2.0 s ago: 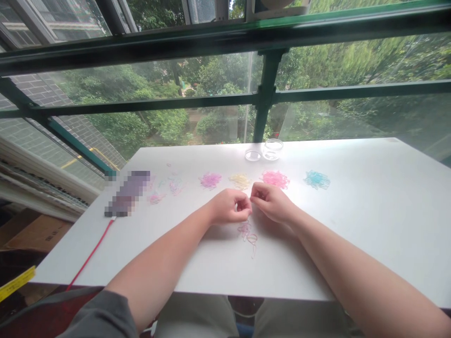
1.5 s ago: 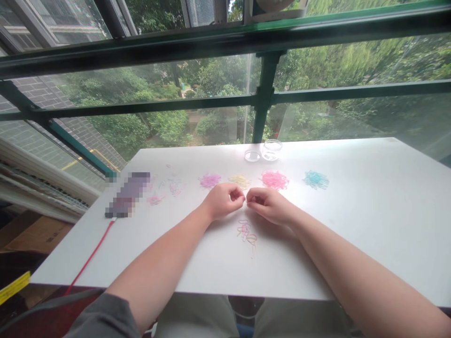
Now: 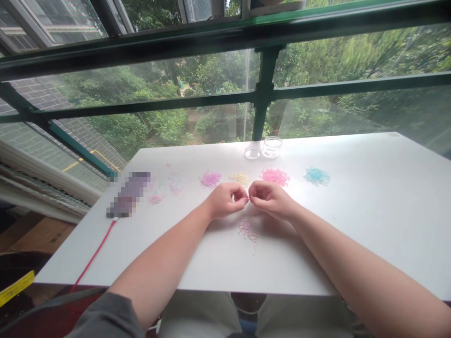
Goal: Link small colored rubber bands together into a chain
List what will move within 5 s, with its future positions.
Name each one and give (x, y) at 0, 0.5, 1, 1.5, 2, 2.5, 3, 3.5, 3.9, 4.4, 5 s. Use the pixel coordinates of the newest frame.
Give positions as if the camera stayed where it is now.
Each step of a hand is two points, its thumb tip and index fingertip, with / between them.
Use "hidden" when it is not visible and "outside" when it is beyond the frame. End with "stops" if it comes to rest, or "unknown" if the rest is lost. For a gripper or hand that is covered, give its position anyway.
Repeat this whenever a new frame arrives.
left hand: (246, 201)/(245, 203) (240, 192)/(239, 194) (243, 196)/(242, 198) (245, 199)/(244, 202) (246, 198)/(243, 204) (246, 195)/(243, 207) (246, 191)/(248, 196) (245, 196)/(245, 196) (250, 203)/(248, 204) (244, 196)/(243, 196) (245, 196)/(244, 196)
right hand: (253, 202)/(254, 202) (254, 193)/(257, 195) (253, 195)/(256, 196) (255, 196)/(256, 195) (251, 196)/(253, 202) (254, 193)/(260, 202) (253, 189)/(255, 198) (250, 193)/(252, 197) (257, 184)/(260, 191) (253, 195)/(253, 196) (251, 194)/(252, 196)

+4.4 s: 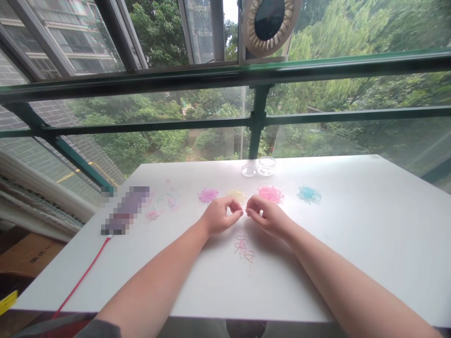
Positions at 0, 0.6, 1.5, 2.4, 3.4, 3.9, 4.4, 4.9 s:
small purple rubber band: hidden hidden hidden hidden hidden (204, 194) (206, 191) (245, 218)
left hand: (241, 213)/(240, 214) (243, 213)/(242, 213) (242, 215)/(241, 215) (242, 213)/(241, 214) (204, 193)/(206, 193) (203, 196)/(206, 194) (205, 193)/(206, 190) (245, 222)/(248, 220)
right hand: (250, 212)/(250, 214) (248, 212)/(249, 213) (249, 212)/(249, 215) (249, 208)/(250, 212) (250, 225)/(252, 228) (250, 235)/(248, 238) (250, 229)/(250, 231) (247, 222)/(253, 224)

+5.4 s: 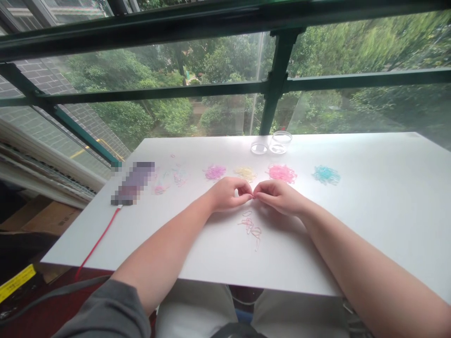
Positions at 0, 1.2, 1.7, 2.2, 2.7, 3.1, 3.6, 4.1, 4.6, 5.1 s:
small purple rubber band: (252, 195) (248, 184) (252, 192) stops
left hand: (250, 197)/(252, 199) (246, 184)/(244, 185) (250, 192)/(249, 192) (249, 191)/(249, 192) (250, 191)/(248, 191) (250, 191)/(248, 191) (249, 192)/(247, 192) (248, 192)/(246, 194) stops

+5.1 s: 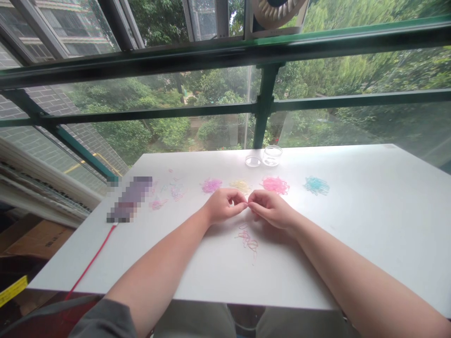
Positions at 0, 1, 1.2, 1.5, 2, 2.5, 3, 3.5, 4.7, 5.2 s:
left hand: (246, 206)/(246, 207) (243, 204)/(242, 206) (242, 205)/(241, 206) (243, 203)/(240, 205) (242, 199)/(240, 200) stops

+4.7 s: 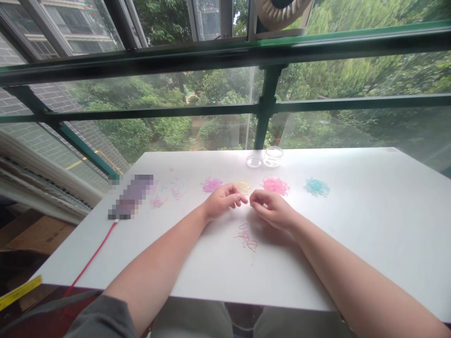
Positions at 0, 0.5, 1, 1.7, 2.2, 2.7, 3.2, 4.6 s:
small purple rubber band: hidden hidden hidden hidden (210, 177) (234, 193) (248, 211) (245, 205)
left hand: (243, 197)/(239, 199) (243, 198)/(238, 199) (234, 188)/(231, 190) (210, 181)/(213, 178) (207, 175)/(209, 174) (231, 194)/(235, 193) (246, 216)/(244, 215) (245, 203)/(244, 208)
right hand: (256, 206)/(255, 209) (255, 208)/(254, 211) (255, 208)/(254, 211) (253, 213)/(251, 215) (246, 226)/(245, 231) (250, 213)/(252, 216) (249, 212)/(250, 214) (250, 215)/(249, 205)

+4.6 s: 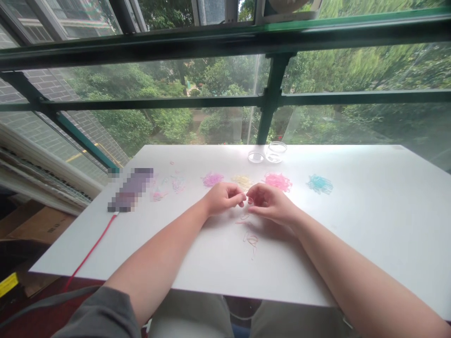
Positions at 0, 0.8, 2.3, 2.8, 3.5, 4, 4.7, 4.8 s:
left hand: (246, 198)/(245, 203) (246, 215)/(249, 219) (246, 199)/(245, 199) (246, 199)/(244, 198) (248, 212)/(248, 212) (237, 188)/(235, 190) (242, 202)/(241, 203) (242, 200)/(241, 201)
right hand: (250, 210)/(249, 200) (252, 193)/(255, 195) (249, 202)/(251, 201) (252, 199)/(254, 201) (256, 194)/(257, 196) (251, 208)/(253, 209) (248, 209)/(251, 211) (250, 205)/(251, 206)

